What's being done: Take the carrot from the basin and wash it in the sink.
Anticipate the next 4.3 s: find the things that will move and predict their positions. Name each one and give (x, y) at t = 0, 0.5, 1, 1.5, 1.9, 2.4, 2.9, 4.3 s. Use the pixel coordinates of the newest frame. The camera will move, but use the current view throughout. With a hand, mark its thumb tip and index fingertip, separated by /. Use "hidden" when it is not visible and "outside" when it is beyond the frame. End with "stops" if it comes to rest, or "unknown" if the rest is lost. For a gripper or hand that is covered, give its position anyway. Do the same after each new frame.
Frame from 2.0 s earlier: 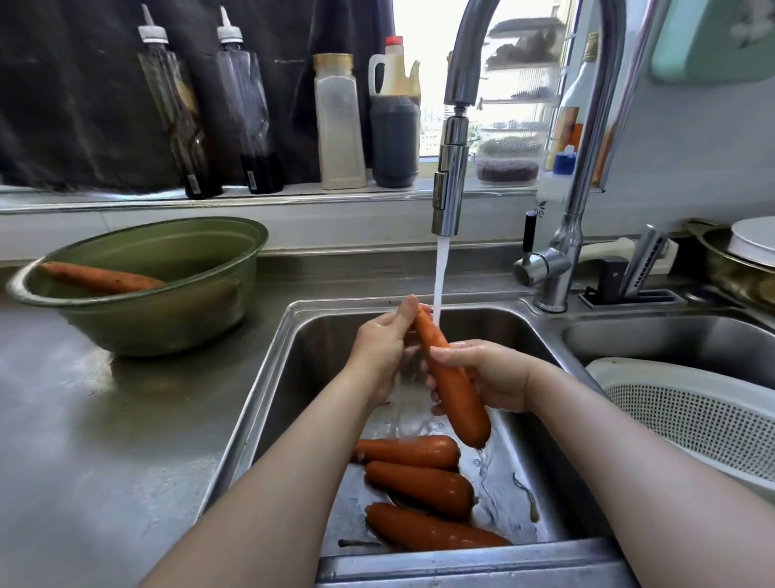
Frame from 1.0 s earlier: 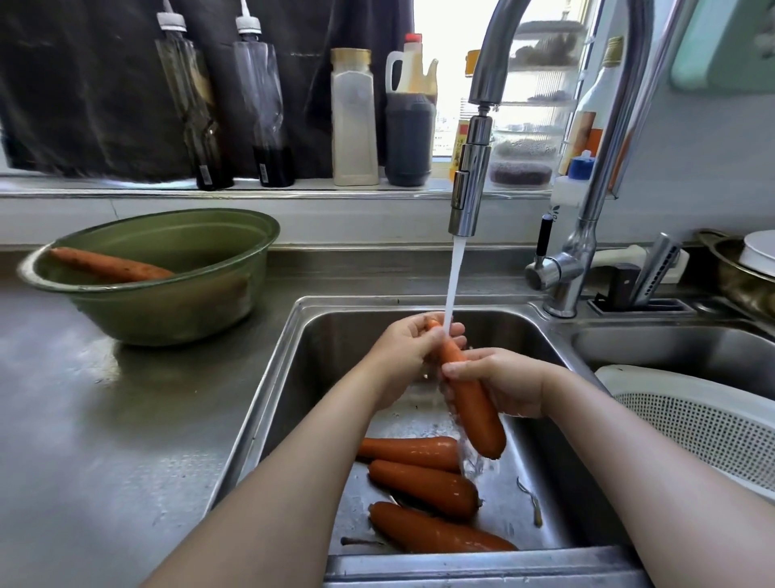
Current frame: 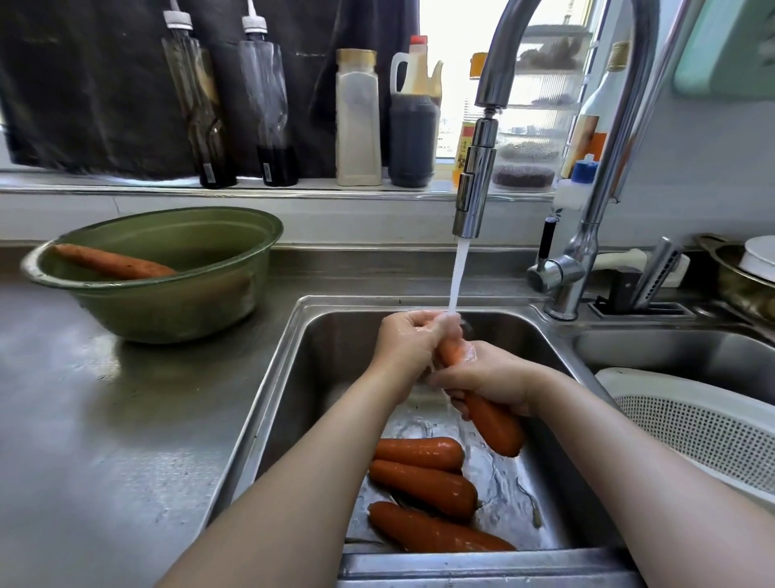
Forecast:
orange carrot: (480, 396) (485, 389) (489, 387) (483, 380) (469, 395) (461, 380) (430, 394) (418, 347)
left hand: (455, 318)/(461, 325) (456, 325)/(457, 319) (449, 340)/(455, 334) (438, 338)/(445, 331) (431, 318)/(435, 324) (459, 367)/(454, 380) (416, 350)/(420, 378) (381, 308)/(377, 311)
right hand: (430, 388)/(435, 383) (438, 379)/(444, 374) (435, 375)/(453, 378) (438, 355)/(448, 371) (437, 361)/(425, 362) (451, 311)/(431, 330) (438, 303)/(429, 332) (444, 354)/(423, 369)

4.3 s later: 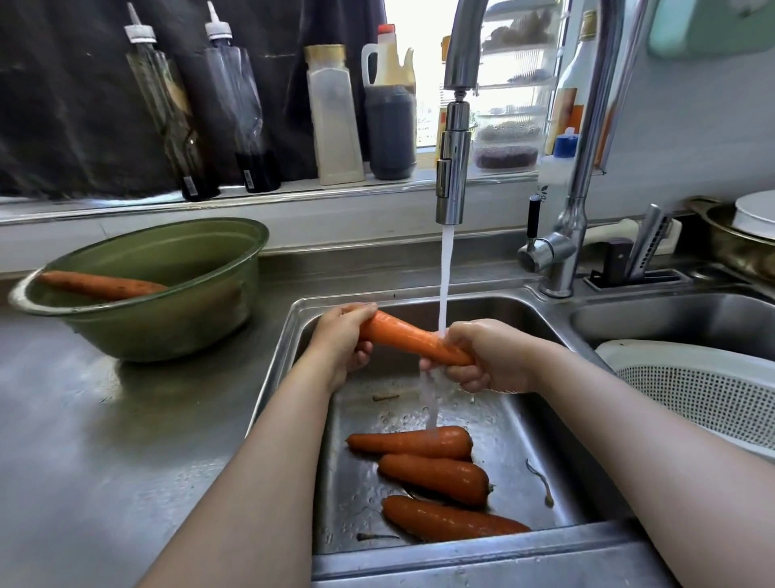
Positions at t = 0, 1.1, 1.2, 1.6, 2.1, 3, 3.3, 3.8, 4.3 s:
orange carrot: (415, 339) (428, 338) (428, 339) (427, 336) (446, 363) (456, 364) (450, 347) (455, 344) (482, 331)
left hand: (375, 304)/(371, 308) (399, 302)/(396, 301) (396, 299)/(394, 299) (392, 297)/(390, 293) (400, 303)/(416, 298) (435, 300)/(437, 303) (415, 277)/(427, 298) (420, 281)/(438, 297) (474, 300)/(460, 269)
right hand: (441, 344)/(422, 361) (442, 332)/(432, 348) (439, 336)/(429, 351) (440, 338)/(431, 356) (419, 337)/(421, 359) (424, 386)/(423, 382) (419, 367)/(437, 363) (430, 365)/(441, 365) (458, 350)/(461, 354)

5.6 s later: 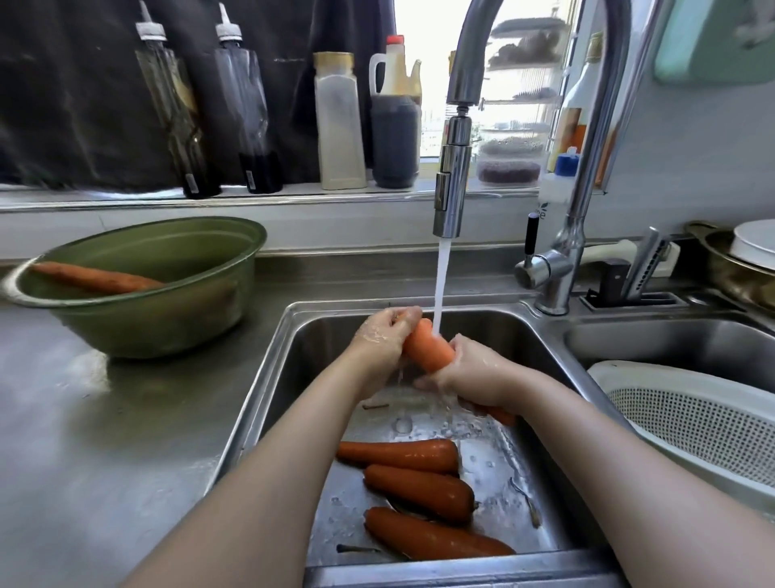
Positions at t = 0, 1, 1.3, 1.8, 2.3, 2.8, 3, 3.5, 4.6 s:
orange carrot: (451, 366) (442, 354) (452, 353) (439, 346) (413, 335) (410, 340) (414, 348) (428, 341) (446, 362)
left hand: (418, 307)/(421, 310) (403, 308)/(409, 300) (413, 320)/(411, 304) (395, 295)/(407, 304) (379, 300)/(376, 305) (395, 282)/(375, 301) (394, 290)/(381, 308) (415, 305)/(402, 289) (396, 291)/(414, 301)
right hand: (414, 388)/(433, 365) (433, 312)/(413, 364) (443, 311)/(425, 360) (431, 320)/(406, 346) (441, 318)/(433, 360) (422, 331)/(418, 360) (420, 349)/(417, 371) (437, 313)/(421, 365) (444, 328)/(448, 385)

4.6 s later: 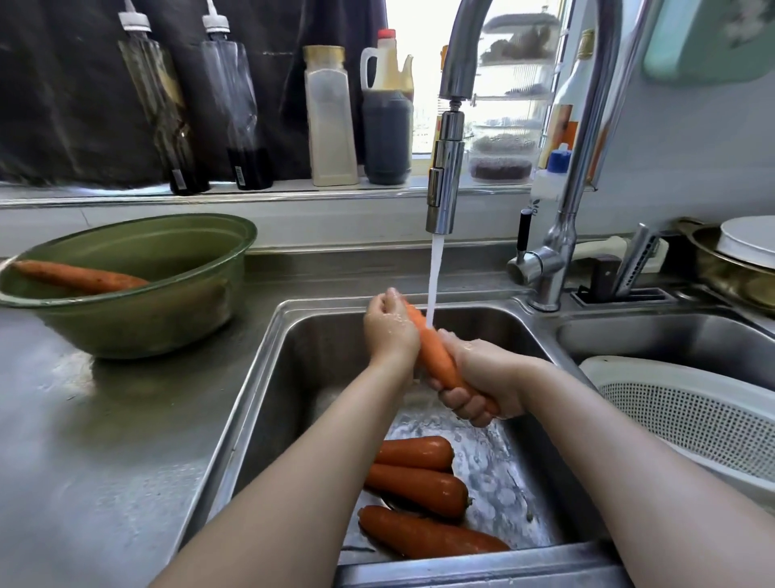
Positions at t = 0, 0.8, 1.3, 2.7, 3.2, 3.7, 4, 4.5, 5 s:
orange carrot: (440, 359) (440, 351) (423, 345) (398, 376) (400, 425) (413, 428) stops
left hand: (388, 288)/(407, 298) (394, 307)/(401, 316) (383, 315)/(391, 312) (362, 346)/(353, 374) (371, 395)/(359, 400) (368, 315)/(358, 332) (229, 202)/(238, 221) (128, 286)/(142, 278) (132, 307)/(158, 291)
right hand: (437, 325)/(441, 382) (440, 344)/(428, 367) (443, 327)/(438, 370) (426, 355)/(425, 386) (440, 426)/(422, 407) (367, 349)/(363, 361) (246, 208)/(236, 221) (143, 299)/(163, 278) (128, 297)/(160, 286)

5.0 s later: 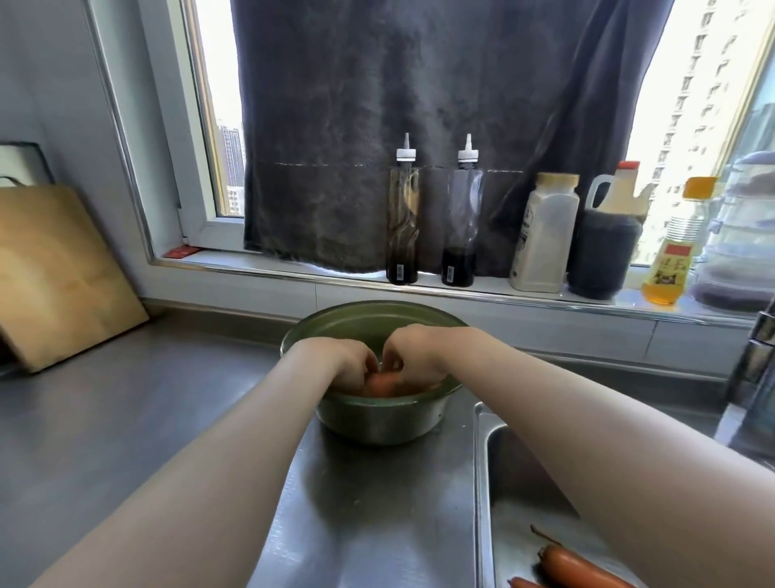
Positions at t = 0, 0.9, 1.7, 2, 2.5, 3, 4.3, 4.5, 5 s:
thick orange carrot: (385, 383) (626, 461) (666, 521) (669, 518) (641, 503) (625, 509) (687, 556) (678, 548) (689, 587)
left hand: (369, 393)/(380, 376) (648, 445)/(611, 427) (653, 507)/(654, 548) (657, 498)/(657, 534) (607, 487)/(608, 511) (595, 484)/(582, 499) (637, 466)/(634, 455) (635, 464)/(629, 445) (669, 471)/(677, 464)
right hand: (376, 388)/(393, 377) (644, 448)/(612, 459) (683, 487)/(679, 485) (672, 502)/(643, 491) (664, 476)/(645, 487) (674, 471)/(656, 487) (665, 509)/(640, 533) (653, 506)/(631, 519) (680, 492)/(631, 533)

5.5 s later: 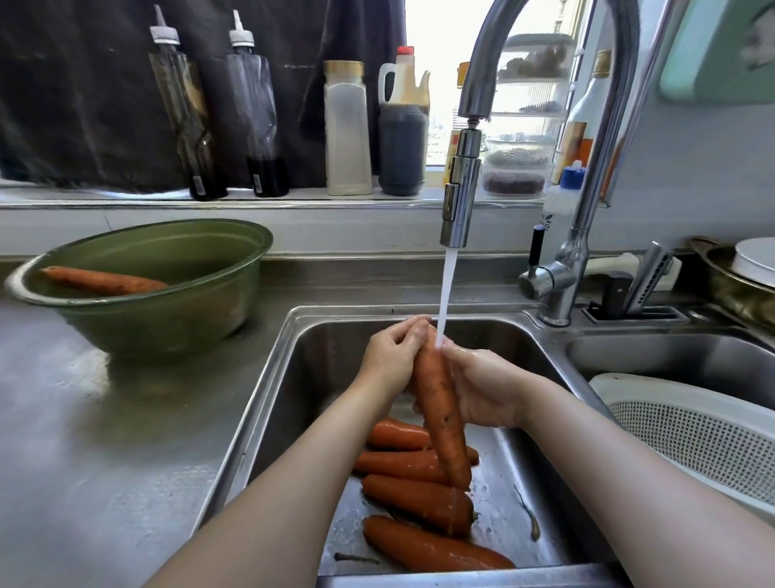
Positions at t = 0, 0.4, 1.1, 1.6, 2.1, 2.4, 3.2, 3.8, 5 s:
thick orange carrot: (441, 406) (443, 411) (466, 406) (463, 405) (402, 387) (380, 389) (394, 374) (400, 370) (402, 363)
left hand: (424, 321)/(433, 312) (421, 325)/(442, 323) (425, 334)/(434, 325) (435, 352)/(435, 323) (427, 376)/(418, 388) (405, 384)/(404, 385) (417, 370)/(411, 377) (428, 388)/(421, 352) (414, 388)/(414, 341)
right hand: (436, 335)/(405, 368) (434, 342)/(406, 371) (440, 320)/(420, 372) (447, 320)/(422, 355) (433, 328)/(428, 342) (418, 348)/(408, 356) (418, 348)/(418, 342) (431, 322)/(426, 336) (427, 338)/(420, 330)

